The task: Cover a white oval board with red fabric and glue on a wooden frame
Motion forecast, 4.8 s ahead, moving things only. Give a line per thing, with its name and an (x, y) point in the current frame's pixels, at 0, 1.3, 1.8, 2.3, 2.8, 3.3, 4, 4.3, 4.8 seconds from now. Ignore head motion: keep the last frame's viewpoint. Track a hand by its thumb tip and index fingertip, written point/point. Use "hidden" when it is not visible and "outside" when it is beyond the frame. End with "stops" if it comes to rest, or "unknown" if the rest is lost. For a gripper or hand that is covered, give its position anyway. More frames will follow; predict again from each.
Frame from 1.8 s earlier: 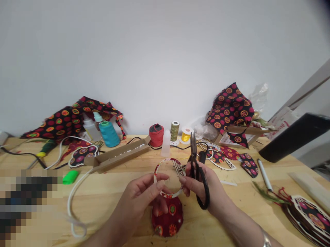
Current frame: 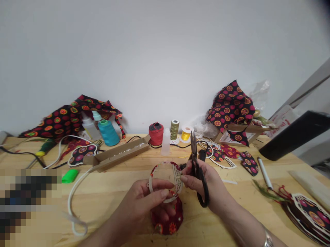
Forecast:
round wooden lattice frame: (166, 182) (158, 197) (158, 199) (158, 200) (158, 200) (154, 191) (156, 192) stops
black scissors: (197, 169) (185, 186) (186, 185) (186, 185) (187, 185) stops
left hand: (170, 188)/(174, 187) (165, 181)/(166, 187) (166, 182)/(165, 191) (166, 183)/(165, 190) (167, 185)/(165, 192) (158, 173)/(161, 178) (160, 176)/(164, 175) (160, 175)/(164, 174) (161, 176)/(163, 178)
right hand: (180, 178)/(188, 172) (190, 193)/(186, 185) (188, 193)/(184, 184) (189, 193)/(187, 186) (189, 191)/(190, 185) (182, 191)/(192, 185) (187, 190)/(187, 184) (190, 190)/(191, 186) (188, 188)/(194, 188)

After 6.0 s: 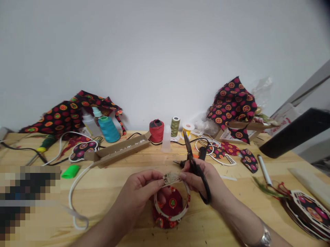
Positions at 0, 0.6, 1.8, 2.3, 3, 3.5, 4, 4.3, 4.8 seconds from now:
round wooden lattice frame: (171, 197) (169, 196) (158, 187) (159, 186) (168, 189) (163, 195) (153, 180) stops
black scissors: (195, 168) (192, 171) (185, 177) (185, 176) (195, 167) (189, 175) (182, 177) stops
left hand: (165, 179)/(167, 183) (166, 177)/(172, 181) (154, 168)/(158, 173) (155, 168)/(157, 182) (162, 174)/(168, 174) (164, 173)/(170, 191) (151, 161)/(156, 172) stops
right hand: (178, 175)/(185, 173) (176, 182)/(184, 176) (185, 183)/(190, 177) (187, 184)/(190, 183) (179, 178)/(185, 174) (177, 189)/(183, 179) (184, 183)/(185, 177) (187, 180)/(186, 176) (187, 179)/(186, 174)

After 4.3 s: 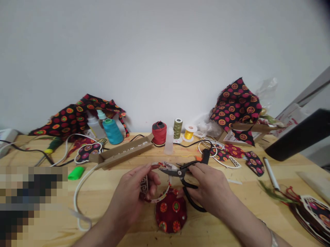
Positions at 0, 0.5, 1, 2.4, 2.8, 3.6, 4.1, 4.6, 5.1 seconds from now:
round wooden lattice frame: (156, 183) (156, 183) (156, 183) (157, 184) (157, 185) (156, 181) (153, 179) (159, 179) (179, 189)
black scissors: (186, 178) (186, 178) (187, 177) (187, 179) (187, 178) (194, 172) (242, 229) (248, 217) (248, 217)
left hand: (153, 163)/(159, 171) (154, 164)/(159, 174) (153, 164)/(160, 171) (156, 166)/(161, 181) (158, 167)/(162, 179) (154, 163)/(159, 174) (149, 162)/(157, 165) (152, 162)/(161, 163) (169, 177)/(174, 175)
right hand: (191, 183)/(189, 179) (190, 182)/(189, 177) (190, 180)/(190, 177) (189, 184)/(190, 178) (188, 182)/(192, 180) (191, 178)/(200, 180) (257, 239)/(248, 236) (214, 201)/(205, 191) (187, 179)/(191, 191)

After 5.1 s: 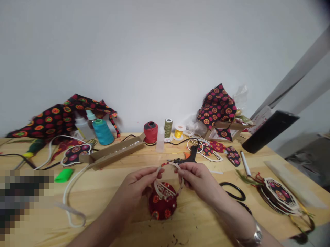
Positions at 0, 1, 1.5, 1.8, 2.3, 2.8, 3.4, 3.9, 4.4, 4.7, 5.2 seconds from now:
round wooden lattice frame: (169, 180) (164, 185) (149, 164) (144, 160) (145, 161) (143, 160) (143, 161) (144, 160) stops
black hot glue gun: (189, 157) (189, 157) (189, 157) (189, 157) (189, 157) (183, 163) (206, 135) (184, 164) (175, 178) (171, 180) (170, 181)
left hand: (160, 171)/(164, 169) (154, 174)/(155, 176) (140, 164)/(139, 169) (137, 163)/(137, 166) (136, 164)/(137, 166) (135, 162)/(135, 166) (135, 160)/(136, 165) (135, 162)/(136, 166) stops
right hand: (176, 171)/(179, 181) (175, 167)/(177, 178) (177, 172)/(192, 189) (188, 202)/(177, 203) (227, 183)/(219, 182) (189, 159)/(181, 159) (210, 144)/(203, 134) (189, 175)/(189, 173) (178, 190)/(189, 189) (175, 192)/(188, 189) (173, 193)/(187, 190)

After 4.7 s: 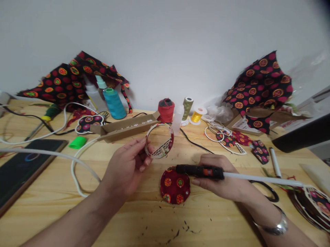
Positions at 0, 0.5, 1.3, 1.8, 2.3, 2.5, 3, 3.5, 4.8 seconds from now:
black hot glue gun: (201, 172) (198, 172) (197, 172) (200, 169) (204, 168) (202, 174) (195, 184) (193, 188) (235, 169)
right hand: (192, 180)/(206, 179) (189, 180)/(204, 179) (189, 180)/(204, 179) (192, 176)/(204, 177) (195, 176)/(207, 178) (192, 181)/(207, 181) (186, 196)/(203, 188) (186, 203)/(198, 194) (228, 182)/(230, 178)

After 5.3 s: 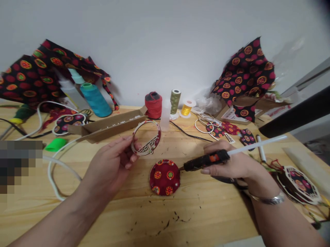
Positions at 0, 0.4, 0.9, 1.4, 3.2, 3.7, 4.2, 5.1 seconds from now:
round wooden lattice frame: (147, 138) (147, 138) (147, 137) (147, 138) (164, 154) (169, 165) (168, 173) (167, 176)
black hot glue gun: (207, 161) (207, 160) (211, 164) (211, 169) (234, 138) (238, 134) (237, 134) (231, 136)
left hand: (136, 139)/(138, 139) (136, 140)/(137, 140) (135, 140)/(137, 141) (133, 140)/(137, 142) (150, 147)/(151, 148) (161, 184)/(171, 177) (162, 198)/(173, 202) (168, 195)/(171, 153)
right hand: (202, 171)/(214, 168) (202, 171)/(212, 167) (208, 177)/(216, 170) (213, 185)/(211, 172) (241, 145)/(225, 151) (244, 138)/(225, 148) (245, 138)/(226, 148) (235, 140)/(221, 146)

